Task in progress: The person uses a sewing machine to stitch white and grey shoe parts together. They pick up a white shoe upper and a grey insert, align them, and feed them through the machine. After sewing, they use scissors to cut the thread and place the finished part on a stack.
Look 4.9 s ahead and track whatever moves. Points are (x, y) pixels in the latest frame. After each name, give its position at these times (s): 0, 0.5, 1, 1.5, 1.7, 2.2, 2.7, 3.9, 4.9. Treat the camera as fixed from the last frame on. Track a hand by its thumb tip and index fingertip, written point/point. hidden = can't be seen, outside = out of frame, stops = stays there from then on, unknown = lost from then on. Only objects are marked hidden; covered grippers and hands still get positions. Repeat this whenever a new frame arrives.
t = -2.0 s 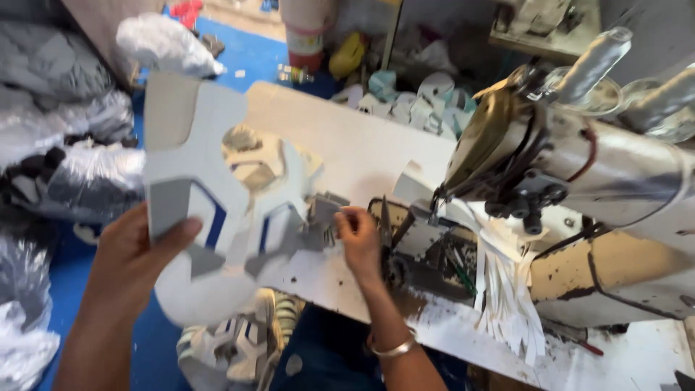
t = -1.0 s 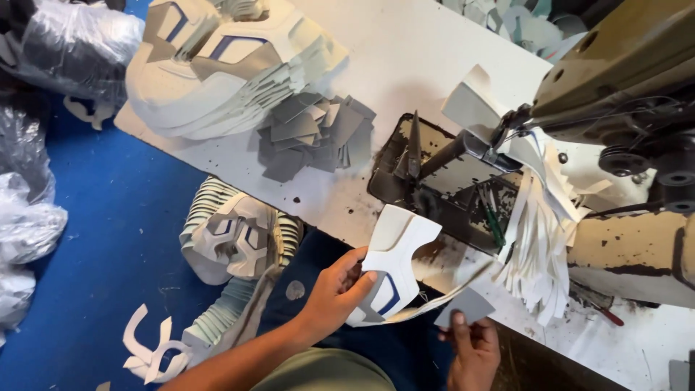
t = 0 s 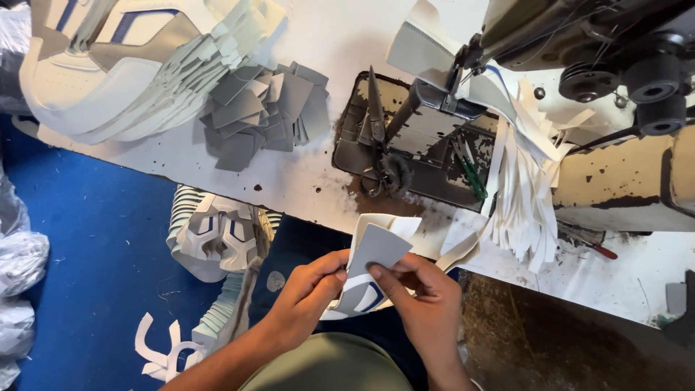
white shoe upper with grey insert: (472, 76) (472, 76) (472, 76) (472, 76) (472, 76) (472, 76) (472, 76) (472, 76) outside
white shoe upper with blue stripes: (375, 277) (373, 277) (391, 283) (407, 264) (422, 227) (415, 181) (430, 157) (462, 62) (474, 70)
grey insert piece: (375, 252) (363, 247) (371, 259) (405, 223) (423, 164) (426, 96) (433, 67) (419, 27) (429, 49)
large dark metal scissors: (376, 139) (376, 139) (376, 139) (376, 139) (376, 139) (376, 139) (376, 139) hidden (396, 111)
left hand: (344, 274)/(366, 258) (346, 274)/(359, 262) (362, 274)/(368, 249) (403, 238)/(421, 209) (422, 176)/(442, 146) (430, 112)/(446, 83) (433, 95)/(441, 60) (420, 77)/(421, 37) (386, 30)/outside
right hand: (377, 272)/(380, 254) (373, 271)/(408, 242) (377, 288)/(389, 272) (406, 265)/(421, 243) (425, 212)/(438, 194) (432, 149)/(440, 135) (447, 140)/(469, 120) (523, 154)/(524, 161) (373, 158)/(379, 155)

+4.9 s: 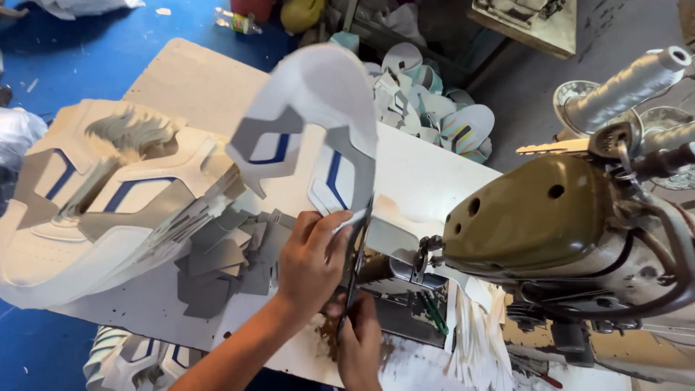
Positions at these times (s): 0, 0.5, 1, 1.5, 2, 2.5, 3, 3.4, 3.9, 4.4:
white shoe upper with grey insert: (309, 136) (388, 74) hidden hidden hidden hidden hidden hidden hidden hidden
white shoe upper with blue stripes: (114, 185) (114, 185) (114, 185) (102, 208) outside outside outside outside outside outside
grey insert piece: hidden hidden (295, 273) (362, 366) (416, 381) (437, 388) outside outside outside (389, 380)
large dark metal scissors: (356, 266) (335, 284) (317, 280) stops
left hand: (351, 230)/(350, 212) (322, 187)/(322, 169) (295, 280)/(303, 276) (114, 184)/(11, 158) (209, 378)/(182, 337) (322, 389)/(328, 360) outside outside outside/(341, 388) outside/(398, 371)
right hand: (335, 312)/(341, 305) (325, 315)/(342, 316) (321, 329)/(347, 301) (359, 369)/(364, 362) outside/(407, 381) outside outside outside outside outside/(403, 381)

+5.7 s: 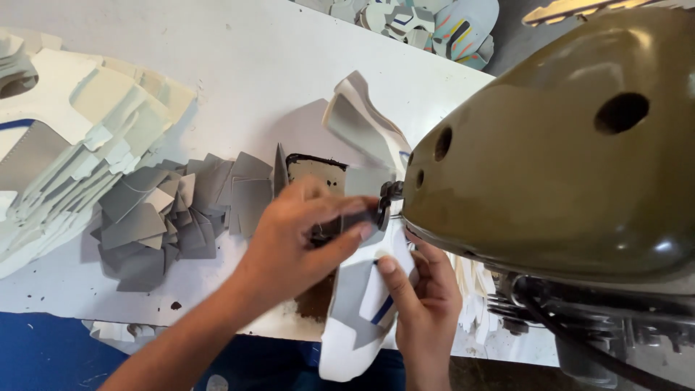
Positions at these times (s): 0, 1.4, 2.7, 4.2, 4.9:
white shoe upper with blue stripes: (369, 125) (369, 125) outside hidden hidden
white shoe upper with blue stripes: (367, 277) (399, 199) stops
white shoe upper with blue stripes: (38, 130) (38, 130) (38, 130) outside (324, 338)
grey insert piece: (365, 195) (347, 173) stops
grey insert piece: hidden hidden hidden (364, 315) (410, 319)
large dark metal scissors: (280, 174) (276, 242) (298, 238) (284, 201) (284, 201)
left hand: (361, 232)/(368, 195) (276, 113)/(238, 70) (264, 160)/(257, 124) outside (275, 340)/(287, 315)
right hand: (386, 262)/(406, 230) (276, 285)/(301, 263) (285, 284)/(304, 280) (364, 321)/(366, 310) (421, 336)/(425, 331)

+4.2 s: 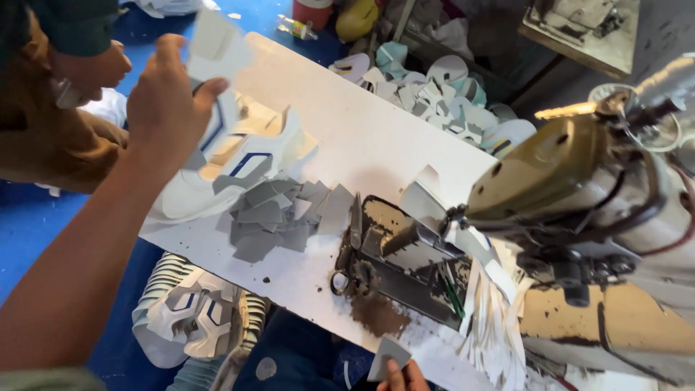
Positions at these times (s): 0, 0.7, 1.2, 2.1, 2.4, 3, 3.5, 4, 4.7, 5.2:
white shoe upper with blue stripes: (223, 125) (368, 347) (366, 367) (374, 371) (379, 378) (408, 324) (416, 271) (421, 256) (451, 245) (451, 228)
grey insert piece: (389, 358) (441, 345) (378, 335) (373, 337) (373, 349) (411, 277) (422, 226) (424, 214) (422, 205) (416, 201)
left hand: (226, 85)/(179, 41) (343, 316)/(350, 304) (346, 348)/(366, 339) (355, 354)/(364, 346) (374, 356)/(376, 303) (414, 288)/(426, 267) (427, 243)/(437, 225) (422, 231)/(428, 205) (436, 224)/(443, 194) (434, 220)/(430, 191)
right hand: (389, 363)/(390, 355) (450, 360)/(453, 358) (383, 352)/(385, 338) (372, 367)/(379, 357) (372, 381)/(380, 374) (409, 316)/(424, 298) (419, 271)/(435, 260) (427, 265)/(445, 250) (457, 253)/(468, 245) (491, 254)/(495, 250)

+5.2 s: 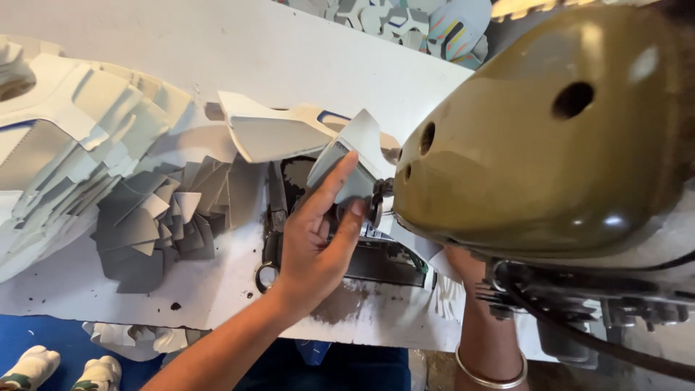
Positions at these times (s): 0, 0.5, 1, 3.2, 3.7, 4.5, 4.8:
white shoe upper with blue stripes: (293, 128) (293, 128) (216, 53) hidden hidden hidden hidden
white shoe upper with blue stripes: (391, 206) (379, 192) stops
white shoe upper with blue stripes: (38, 136) (38, 136) (38, 136) (11, 133) (287, 333) (327, 376) (323, 380)
grey insert piece: (342, 174) (326, 177) stops
grey insert piece: hidden hidden hidden (352, 341) (438, 331) (316, 390) (311, 380)
large dark metal scissors: (275, 223) (280, 238) (324, 261) (269, 221) stops
left hand: (360, 214)/(350, 167) (266, 87)/(226, 44) (263, 154)/(244, 120) outside (148, 374)/(158, 346) outside outside
right hand: (451, 216)/(456, 207) (253, 297)/(281, 271) (284, 320)/(298, 313) (348, 345)/(352, 328) (433, 345)/(437, 335) outside outside/(344, 380)

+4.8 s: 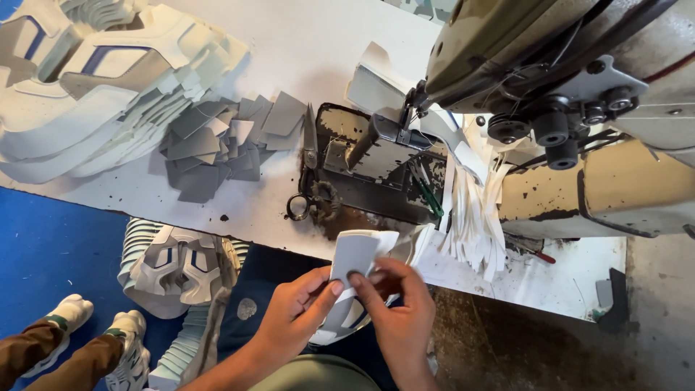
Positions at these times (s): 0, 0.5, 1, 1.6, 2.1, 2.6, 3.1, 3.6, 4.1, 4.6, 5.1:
white shoe upper with blue stripes: (418, 109) (418, 109) (418, 109) (418, 109) (418, 109) (418, 109) (418, 109) (418, 109) (340, 65) outside outside
white shoe upper with blue stripes: (350, 299) (363, 297) (381, 280) (388, 175) (393, 160) (412, 141) (423, 143) (424, 86) (411, 95) stops
grey insert piece: (376, 92) (376, 92) (376, 92) (376, 92) (376, 92) (376, 92) (376, 92) (376, 92) (332, 102) hidden hidden
grey insert piece: (354, 257) (351, 271) (375, 234) (389, 115) (391, 100) (396, 74) (389, 106) (400, 59) (375, 50) stops
large dark metal scissors: (307, 168) (307, 168) (307, 168) (307, 168) (307, 168) (307, 168) (307, 168) (310, 174) (312, 180) (354, 210) (346, 217)
left hand: (337, 289)/(349, 278) (343, 287)/(347, 260) (372, 251)/(388, 225) (391, 147)/(403, 124) (388, 146)/(392, 117) (398, 112)/(411, 82) (406, 125)/(409, 90) (388, 117)/(385, 85) (350, 57)/(337, 23) (344, 54)/(349, 28) (356, 32)/outside
right hand: (359, 282)/(380, 263) (358, 299)/(367, 286) (376, 281)/(392, 253) (390, 182)/(401, 163) (401, 172)/(428, 150) (425, 147)/(432, 135) (460, 161)/(476, 134) (407, 225)/(423, 210) (311, 193)/(333, 182) (335, 225)/(341, 229) (338, 187)/(333, 195)

